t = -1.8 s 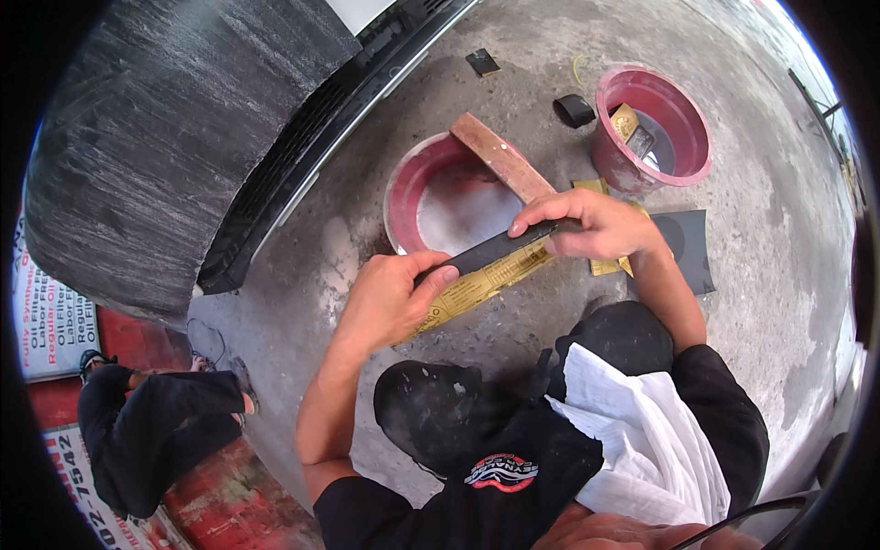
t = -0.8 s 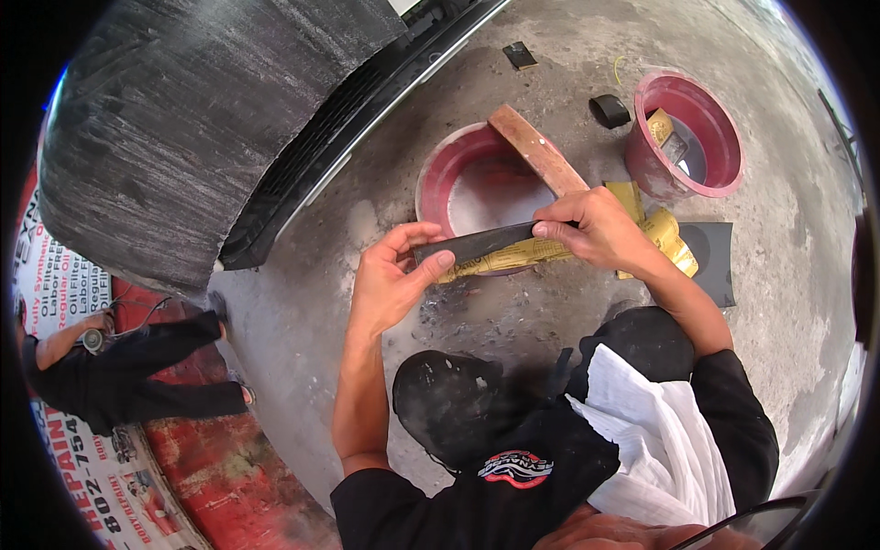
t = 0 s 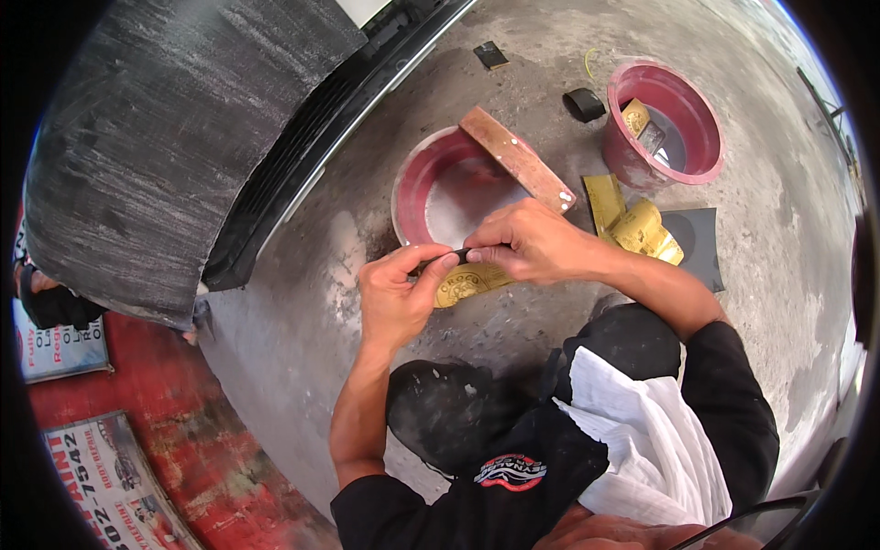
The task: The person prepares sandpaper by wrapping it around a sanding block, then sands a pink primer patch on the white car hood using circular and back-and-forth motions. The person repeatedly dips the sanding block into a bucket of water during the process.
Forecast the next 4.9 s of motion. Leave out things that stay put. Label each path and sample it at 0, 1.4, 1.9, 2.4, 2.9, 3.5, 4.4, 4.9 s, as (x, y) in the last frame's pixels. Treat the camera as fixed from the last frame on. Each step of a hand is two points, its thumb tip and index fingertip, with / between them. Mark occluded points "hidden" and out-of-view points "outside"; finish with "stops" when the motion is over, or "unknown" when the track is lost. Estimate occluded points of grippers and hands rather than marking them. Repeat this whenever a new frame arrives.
black and yellow sandpaper sheet: (470, 278) (497, 249) (440, 233) (468, 178) (474, 180) (516, 161) (493, 177) (545, 163)
reddish-brown sanding block: (517, 158) (517, 158) (508, 148) (482, 161) (479, 165) (528, 149) (510, 169) (505, 166)
wet pink rag: hidden hidden hidden hidden hidden (477, 181) (448, 183) (403, 156)
left hand: (444, 257)/(442, 248) (479, 226)/(474, 222) (441, 203)/(436, 191) (459, 150)/(463, 140) (462, 158)/(460, 142) (488, 197)/(471, 174) (435, 160)/(454, 164) (516, 236)/(515, 247)
right hand: (480, 265)/(472, 248) (499, 226)/(497, 220) (491, 169)/(499, 145) (487, 202)/(493, 154) (493, 209)/(499, 163) (521, 178)/(514, 131) (506, 194)/(501, 149) (509, 195)/(502, 157)

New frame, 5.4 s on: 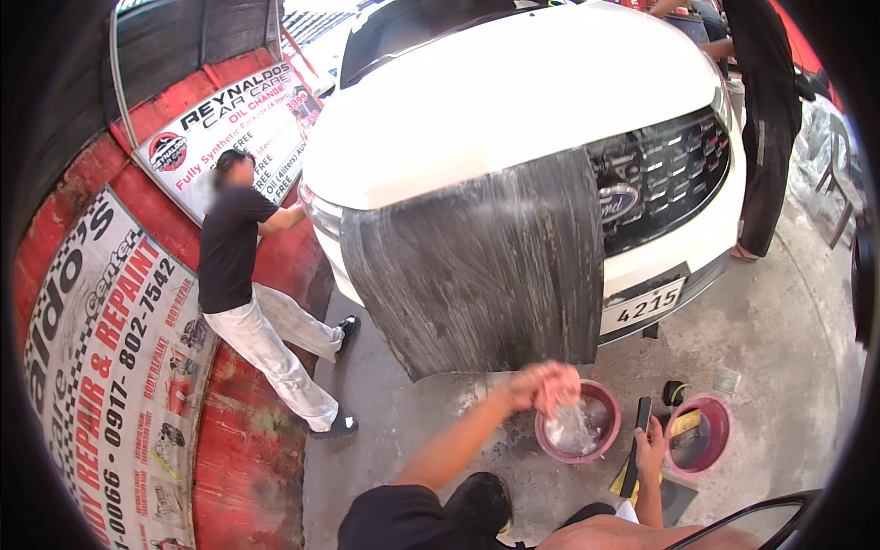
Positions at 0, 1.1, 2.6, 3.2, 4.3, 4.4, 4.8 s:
black and yellow sandpaper sheet: (638, 443) (425, 122) (415, 98) (380, 126) (362, 135) (354, 174) (360, 174)
reddish-brown sanding block: (642, 447) (422, 117) (415, 99) (377, 126) (358, 134) (349, 167) (356, 163)
wet pink rag: (557, 389) (413, 97) (378, 103) (348, 134) (327, 153) stops
left hand: (563, 368)/(572, 382) (420, 89)/(421, 89) (385, 97)/(385, 103) (351, 132)/(351, 125) (331, 152)/(330, 145) stops
right hand: (635, 434)/(645, 419) (423, 132)/(428, 110) (418, 118)/(414, 100) (385, 130)/(381, 113) (371, 144)/(363, 128) (368, 165)/(358, 144) (373, 166)/(367, 149)

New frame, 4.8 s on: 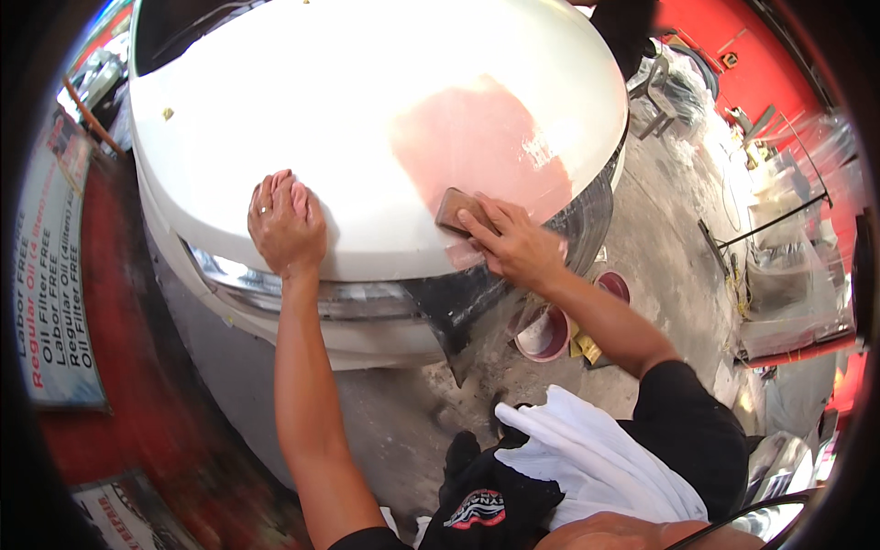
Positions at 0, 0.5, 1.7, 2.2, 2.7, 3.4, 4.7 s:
black and yellow sandpaper sheet: (454, 231) (508, 123) (538, 188) (563, 156) (508, 188) (456, 145) (389, 141)
reddish-brown sanding block: (481, 224) (529, 139) (553, 205) (574, 173) (528, 199) (482, 157) (420, 146)
right hand: (479, 218)/(462, 193) (522, 149)/(514, 119) (551, 200)/(558, 174) (561, 182)/(568, 159) (530, 191)/(530, 162) (477, 157)/(470, 127) (410, 155)/(394, 129)

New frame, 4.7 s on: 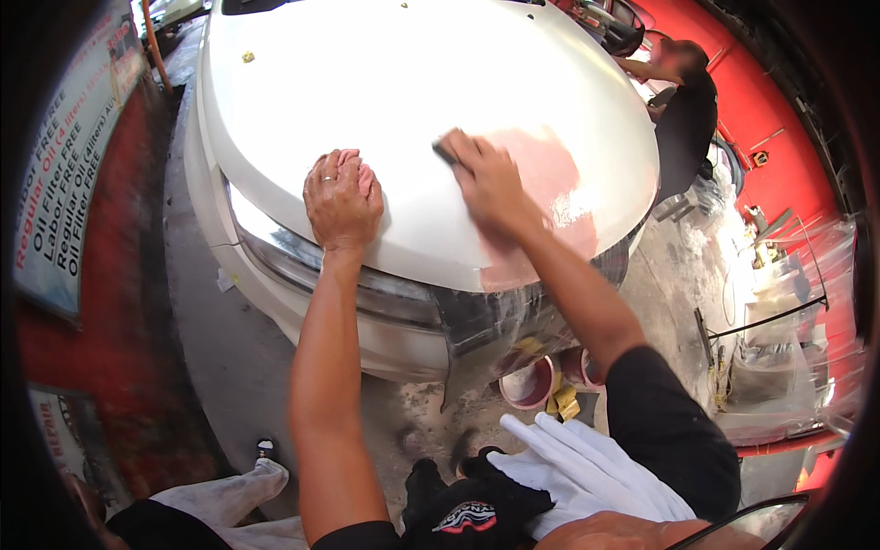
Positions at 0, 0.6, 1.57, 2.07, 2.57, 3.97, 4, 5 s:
black and yellow sandpaper sheet: (444, 155) (463, 231) (481, 183) (521, 229) (549, 245) (564, 164) (569, 180) (574, 179)
reddish-brown sanding block: (470, 168) (494, 236) (499, 200) (513, 236) (548, 242) (561, 184) (567, 195) (573, 200)
wet pink rag: (359, 173) (343, 176) (387, 134) (602, 202) (563, 124) (576, 122) stops
left hand: (362, 173)/(354, 157) (349, 172)/(342, 157) (397, 112)/(406, 126) (520, 186)/(485, 165) (552, 228)/(548, 201) (564, 178)/(558, 155) (564, 175)/(559, 152) (572, 182)/(566, 160)
right hand: (459, 173)/(451, 146) (486, 224)/(470, 199) (481, 186)/(490, 162) (611, 179)/(598, 188) (558, 125)/(557, 123) (576, 122)/(571, 123) stops

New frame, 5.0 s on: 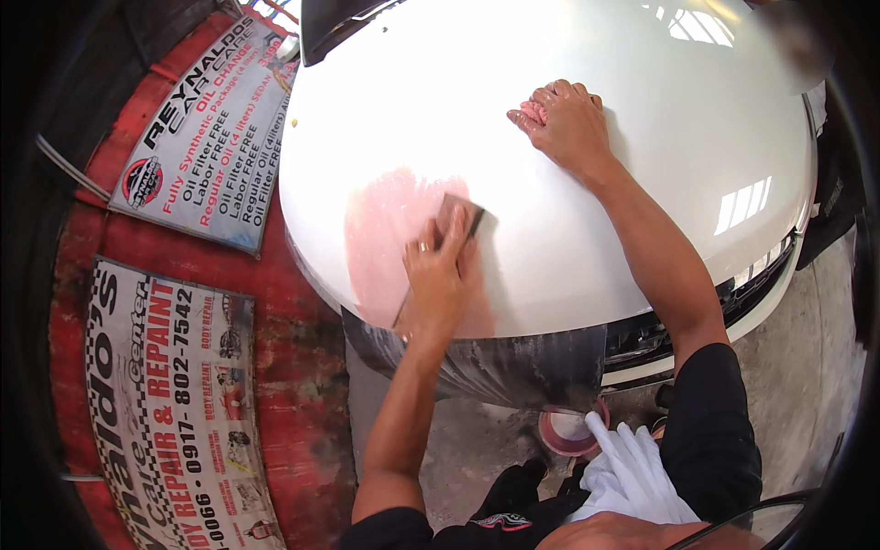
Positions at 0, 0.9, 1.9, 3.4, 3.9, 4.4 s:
black and yellow sandpaper sheet: (474, 224) (426, 154) (408, 144) (466, 244) (463, 239) (410, 158)
reddish-brown sanding block: (440, 261) (394, 199) (378, 190) (439, 280) (436, 269) (386, 206)
wet pink rag: (535, 111) (522, 108) (512, 111) (529, 111) (538, 109) (512, 108)
left hand: (464, 230)/(452, 198) (423, 189)/(419, 156) (416, 176)/(403, 148) (462, 268)/(454, 232) (461, 259)/(450, 223) (419, 200)/(414, 171)
right hand: (512, 114)/(531, 109) (502, 118)/(521, 111) (498, 120)/(517, 111) (513, 121)/(536, 118) (521, 119)/(543, 115) (493, 118)/(513, 105)

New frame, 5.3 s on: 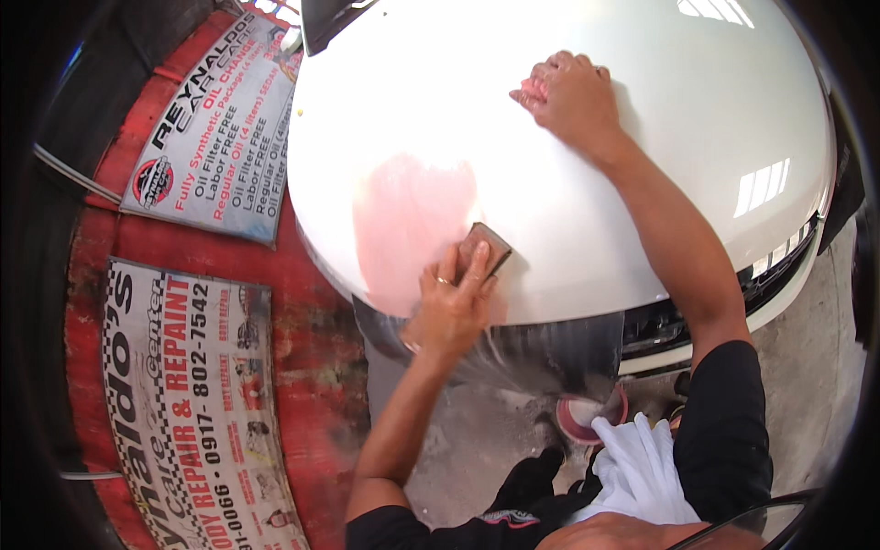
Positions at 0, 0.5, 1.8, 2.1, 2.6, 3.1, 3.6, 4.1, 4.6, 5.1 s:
black and yellow sandpaper sheet: (498, 264) (420, 141) (494, 287) (463, 202) (481, 288) (344, 179) (398, 249) (364, 245) (334, 187) (394, 238)
reddish-brown sanding block: (461, 283) (392, 186) (464, 297) (431, 228) (453, 295) (343, 224) (387, 283) (357, 276) (334, 228) (383, 269)
wet pink rag: (535, 89) (514, 92) (534, 98) (524, 97) (533, 95) (510, 93) (542, 80) (527, 81) (502, 90) (528, 88)
left hand: (473, 257)/(472, 222) (428, 191)/(421, 153) (473, 267)/(473, 229) (452, 217)/(442, 183) (471, 278)/(459, 239) (355, 203)/(344, 183) (386, 264)/(368, 236) (363, 255)/(340, 229) (345, 209)/(328, 186) (381, 243)/(363, 215)
right hand: (515, 93)/(532, 80) (500, 101)/(519, 87) (524, 101)/(540, 90) (511, 106)/(529, 97) (525, 103)/(541, 93) (497, 98)/(514, 86) (514, 95)/(534, 78) (504, 88)/(525, 72) (485, 99)/(507, 85) (504, 96)/(525, 86)

